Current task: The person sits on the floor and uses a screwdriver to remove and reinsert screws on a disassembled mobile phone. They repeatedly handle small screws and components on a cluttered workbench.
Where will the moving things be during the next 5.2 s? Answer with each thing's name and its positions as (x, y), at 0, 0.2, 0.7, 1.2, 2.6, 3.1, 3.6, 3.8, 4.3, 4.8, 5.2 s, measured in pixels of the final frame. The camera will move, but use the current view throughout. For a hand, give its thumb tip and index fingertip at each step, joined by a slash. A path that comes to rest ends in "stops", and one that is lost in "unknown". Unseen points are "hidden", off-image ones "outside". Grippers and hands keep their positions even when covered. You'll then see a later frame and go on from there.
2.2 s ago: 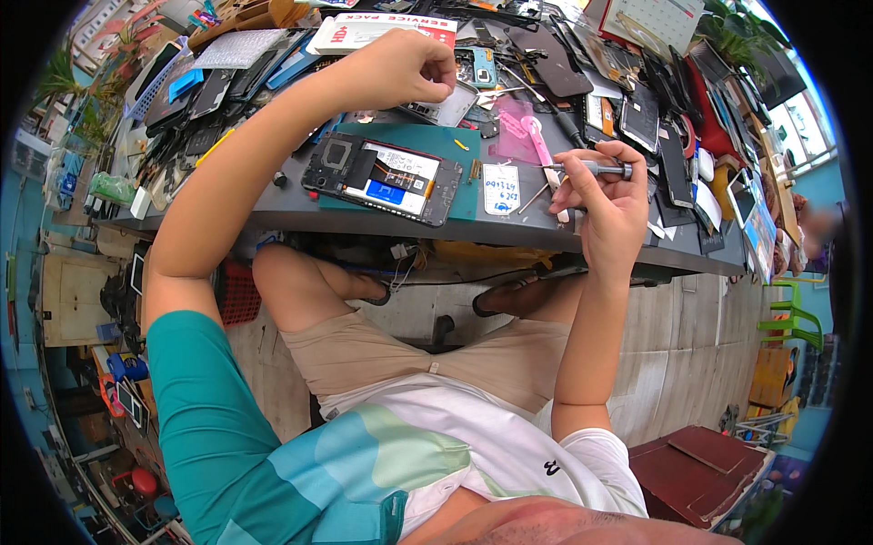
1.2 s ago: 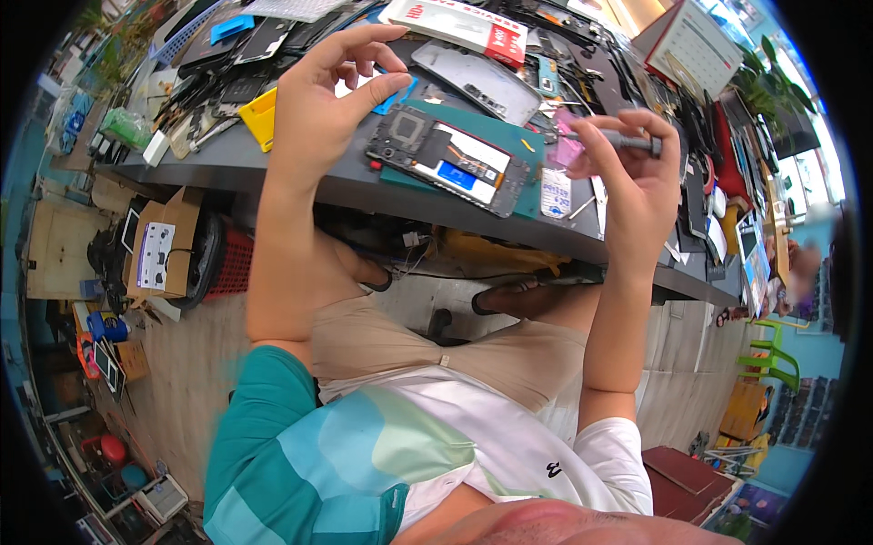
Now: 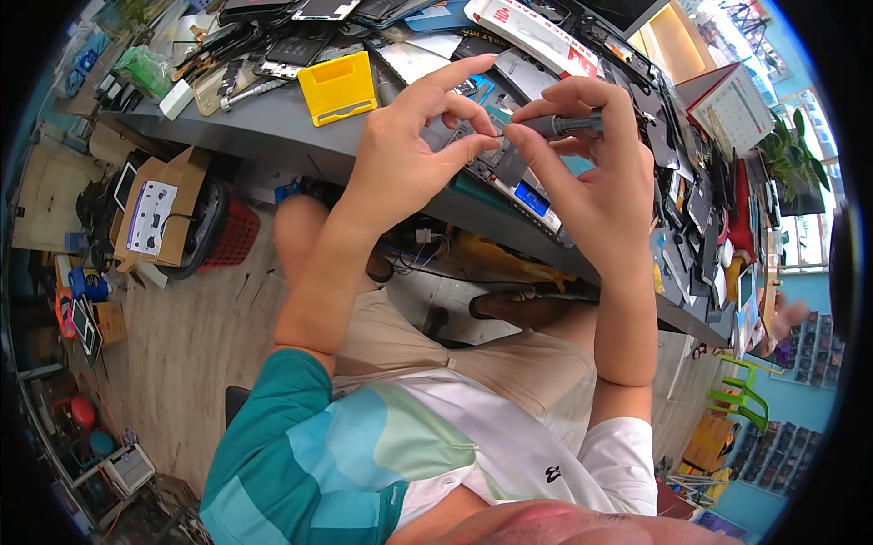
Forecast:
grey precision screwdriver: (557, 125) (552, 125) (557, 116) (548, 118) (544, 106) (532, 104) (534, 106) (533, 107) (647, 138) (687, 227) (684, 226)
left hand: (493, 146)/(487, 60) (495, 143)/(502, 60) (463, 146)/(497, 67) (460, 147)/(499, 72) (414, 102)/(442, 75) (420, 105)/(452, 77) (424, 105)/(456, 79) (424, 107)/(455, 80) (439, 99)/(458, 76) (574, 118)/(571, 110) (571, 132)/(572, 123)
right hand: (513, 129)/(549, 90) (516, 129)/(547, 92) (520, 121)/(554, 96) (513, 129)/(546, 98) (512, 121)/(542, 84) (491, 129)/(530, 83) (510, 120)/(542, 91) (502, 119)/(537, 86) (617, 129)/(653, 111) (679, 212)/(694, 216) (677, 212)/(691, 214)

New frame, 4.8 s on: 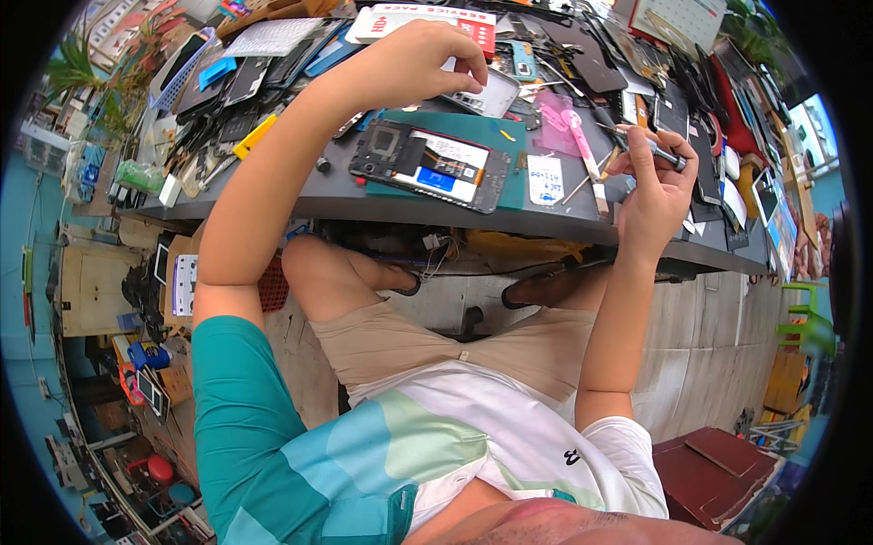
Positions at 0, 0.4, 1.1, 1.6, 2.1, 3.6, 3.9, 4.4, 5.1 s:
grey precision screwdriver: (653, 149) (648, 148) (645, 147) (644, 146) (646, 147) (646, 146) (647, 147) (633, 124) (432, 152)
left hand: (477, 88)/(475, 81) (495, 101)/(495, 91) (501, 97)/(501, 91) (500, 100)/(504, 89) (505, 97)/(505, 90) (500, 95)/(498, 89) (474, 62)/(469, 60) (377, 133)/(353, 111) (387, 191)/(343, 129)
right hand: (634, 134)/(659, 133) (630, 135)/(654, 132) (626, 135)/(650, 131) (626, 134)/(650, 131) (624, 135)/(650, 131) (626, 136)/(651, 131) (627, 134)/(650, 130) (602, 115)/(635, 103) (398, 173)/(428, 120)

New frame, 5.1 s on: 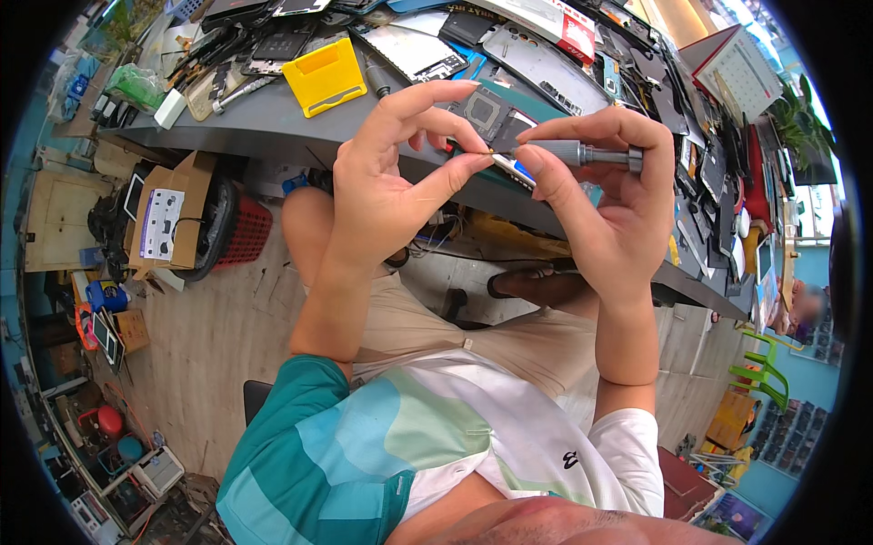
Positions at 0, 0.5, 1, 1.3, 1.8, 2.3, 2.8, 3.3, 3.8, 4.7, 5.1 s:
grey precision screwdriver: (573, 153) (555, 103) (504, 62) (496, 62) (479, 61) (472, 49) (464, 60) (462, 62) hidden hidden hidden
tiny screw: (491, 153) (481, 126) (455, 100) hidden hidden hidden hidden hidden hidden hidden hidden
left hand: (480, 168)/(460, 83) (470, 136)/(445, 58) (445, 107)/(427, 37) (425, 103)/(420, 41) (423, 105)/(420, 47) (431, 113)/(432, 46) (434, 117)/(427, 44) (426, 116)/(417, 45) (430, 119)/(413, 43) (426, 118)/(411, 42) (423, 109)/(394, 49)
right hand: (525, 159)/(578, 119) (500, 110)/(546, 76) (474, 80)/(501, 45) (469, 79)/(494, 48) (460, 82)/(481, 45) (454, 70)/(476, 35) (444, 79)/(469, 36) (423, 87)/(468, 47) (434, 87)/(463, 44) (429, 93)/(458, 50) (419, 94)/(442, 47)

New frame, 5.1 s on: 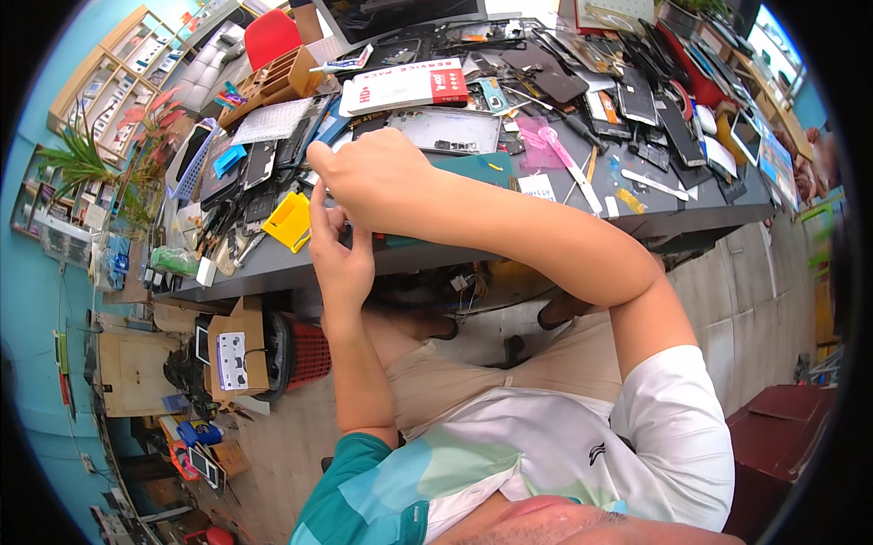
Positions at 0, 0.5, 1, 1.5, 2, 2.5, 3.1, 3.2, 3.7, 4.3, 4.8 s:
grey precision screwdriver: hidden (582, 121) (624, 147) (619, 148) (618, 149) (616, 150) (627, 163) stops
left hand: (367, 213)/(329, 180) (358, 181)/(354, 159) (483, 133)/(484, 124) (492, 135)/(488, 128) (493, 133)/(490, 127) (449, 138)/(494, 132) (491, 141)/(493, 135) (494, 140)/(493, 135) (485, 136)/(486, 128) (481, 143)/(478, 134) (482, 145)/(476, 139)
right hand: (352, 207)/(344, 170) (541, 120)/(570, 104) (608, 138)/(625, 130) (602, 141)/(619, 131) (599, 141)/(617, 131) (598, 142)/(617, 133) (616, 154)/(636, 141) stops

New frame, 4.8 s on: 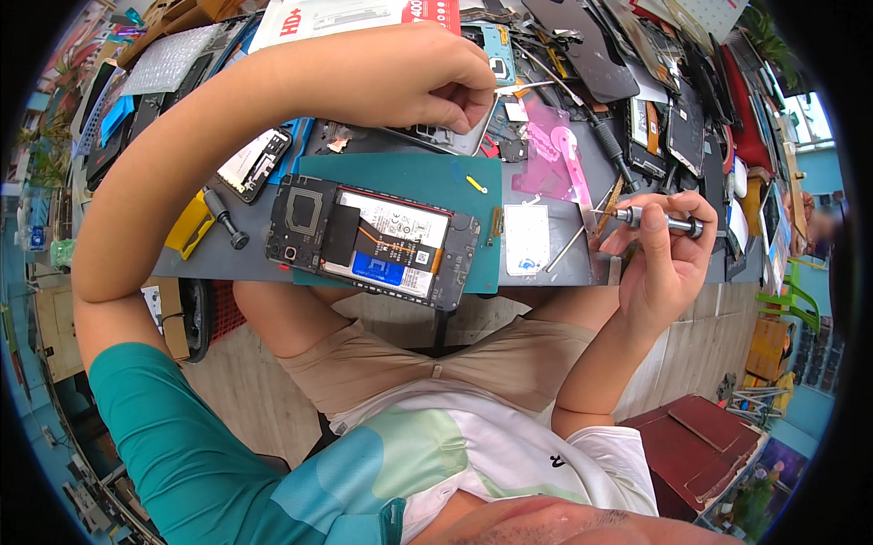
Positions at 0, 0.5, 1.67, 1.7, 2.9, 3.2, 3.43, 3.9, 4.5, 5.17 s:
grey precision screwdriver: (655, 221) (655, 217) (399, 329) (398, 328) (332, 280) (344, 265) (341, 272) (339, 241) (326, 242) (320, 225)
tiny screw: hidden hidden (340, 314) (338, 314) (304, 283) (311, 278) (314, 279) (315, 264) (311, 269) hidden
left hand: (459, 125)/(452, 114) (451, 95)/(454, 87) (341, 316)/(274, 273) (341, 316)/(272, 273) (332, 273)/(246, 219) (335, 268)/(249, 215) (342, 267)/(255, 216) (320, 260)/(262, 227) (302, 273)/(265, 234) (306, 275)/(266, 253)
right hand: (648, 210)/(675, 194) (649, 205)/(674, 192) (353, 337)/(397, 283) (351, 336)/(395, 282) (309, 291)/(298, 245) (312, 280)/(314, 228) (315, 286)/(310, 230) (317, 256)/(305, 215) (314, 262)/(293, 223) (302, 256)/(294, 204)

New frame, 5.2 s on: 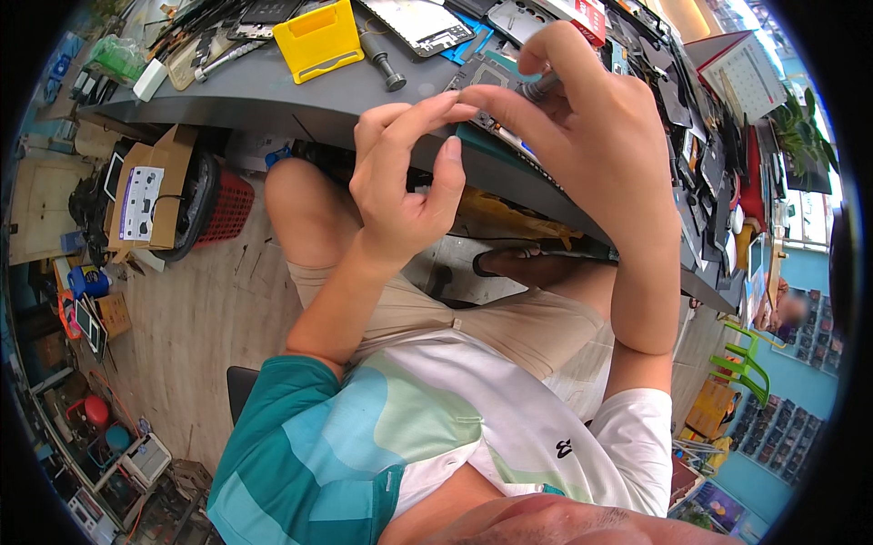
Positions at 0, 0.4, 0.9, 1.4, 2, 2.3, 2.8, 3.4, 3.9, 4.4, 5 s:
grey precision screwdriver: (540, 90) (524, 84) (530, 77) (526, 79) (526, 80) (517, 77) (501, 83) (701, 210) stops
SIM card tray: (567, 82) (567, 82) (567, 82) (567, 82) (567, 82) (567, 82) (567, 82) (567, 82) (561, 88) (552, 58) (558, 51)
left hand: (451, 140)/(447, 96) (454, 161)/(466, 132) (460, 164)/(479, 126) (459, 162)/(472, 123) (457, 158)/(475, 123) (455, 159)/(476, 122) (450, 158)/(461, 127) (567, 80)/(581, 67) (553, 80)/(557, 64) (542, 50)/(536, 35) (568, 83)/(570, 69)
right hand: (495, 110)/(528, 66) (487, 110)/(515, 53) (499, 105)/(533, 65) (503, 104)/(531, 56) (493, 100)/(530, 56) (475, 93)/(520, 44) (481, 108)/(513, 65) (690, 194)/(708, 200) (686, 210)/(710, 211) stops

